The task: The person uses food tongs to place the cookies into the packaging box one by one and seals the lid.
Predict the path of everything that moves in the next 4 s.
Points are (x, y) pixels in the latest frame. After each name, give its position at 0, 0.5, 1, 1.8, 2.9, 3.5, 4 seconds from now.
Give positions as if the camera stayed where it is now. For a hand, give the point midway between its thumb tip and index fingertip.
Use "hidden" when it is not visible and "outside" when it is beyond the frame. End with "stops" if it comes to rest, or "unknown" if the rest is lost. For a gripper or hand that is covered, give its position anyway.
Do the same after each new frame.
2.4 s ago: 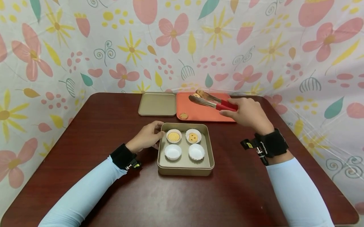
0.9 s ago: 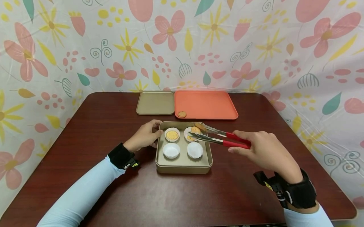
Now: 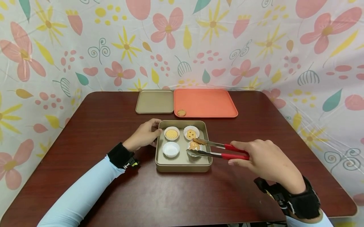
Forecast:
metal tongs with red handles: (221, 151) (219, 149) (219, 149) (215, 128) (199, 108) (198, 110) (198, 112)
right hand: (234, 154) (232, 152) (233, 152) (225, 132) (210, 115) (209, 116) (209, 118)

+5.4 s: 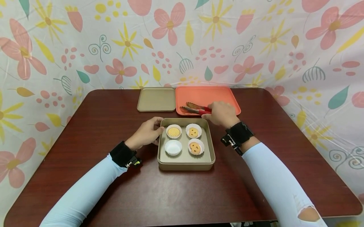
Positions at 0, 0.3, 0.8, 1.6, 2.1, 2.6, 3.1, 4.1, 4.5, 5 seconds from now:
metal tongs with red handles: (201, 110) (200, 110) (200, 108) (200, 108) (203, 118) (204, 128) (201, 142) (199, 149) (200, 146) (203, 135)
brown round cookie: (184, 109) (184, 109) (184, 107) (179, 102) (179, 110) (178, 120) (175, 136) (173, 148) stops
right hand: (212, 116) (211, 115) (212, 114) (211, 115) (215, 125) (215, 132) (212, 145) (210, 151) (212, 148) (214, 138)

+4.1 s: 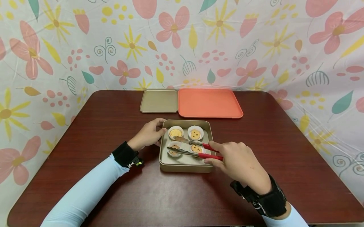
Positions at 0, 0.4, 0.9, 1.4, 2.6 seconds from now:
metal tongs with red handles: (201, 151) (202, 148) (205, 137) (206, 121) (219, 99)
right hand: (211, 153) (214, 150) (216, 140) (217, 130) (228, 104)

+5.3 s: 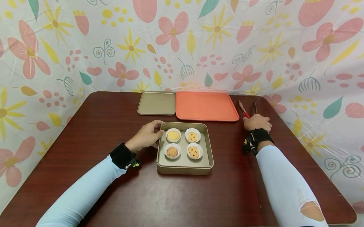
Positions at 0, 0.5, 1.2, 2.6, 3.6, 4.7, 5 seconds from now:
metal tongs with red handles: (250, 113) (249, 114) (250, 115) (253, 120) stops
left hand: (170, 127) (170, 127) (170, 127) (162, 117) (149, 106) (143, 108) (142, 108)
right hand: (255, 121) (255, 122) (256, 123) (251, 108) (236, 102) (227, 106) (227, 107)

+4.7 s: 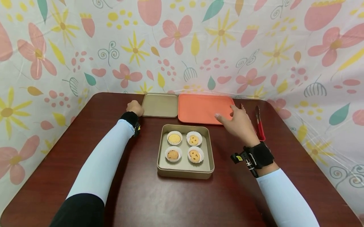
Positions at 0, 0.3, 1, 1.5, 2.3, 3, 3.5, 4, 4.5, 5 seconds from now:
square gold tin lid: (160, 105) (160, 105) (158, 103) (158, 103) (170, 94) (186, 98) (189, 104) (188, 105) (189, 106) (189, 103)
left hand: (145, 109) (145, 109) (145, 106) (144, 102) (155, 94) (168, 97) (172, 105) (171, 100) stops
right hand: (229, 109) (230, 111) (226, 116) (223, 116) (220, 111) (214, 102) (216, 104) (216, 104) (216, 106) (217, 101)

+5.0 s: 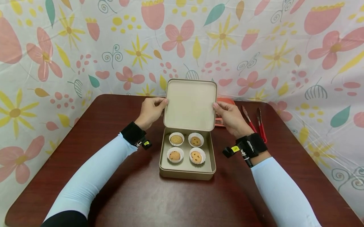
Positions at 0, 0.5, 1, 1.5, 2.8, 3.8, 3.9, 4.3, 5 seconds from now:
square gold tin lid: (191, 105) (191, 101) (193, 100) (192, 107) (189, 130) (187, 146) stops
left hand: (174, 100) (173, 98) (171, 99) (169, 104) (170, 122) (168, 137) stops
right hand: (218, 103) (220, 101) (221, 102) (220, 109) (214, 129) (212, 144) stops

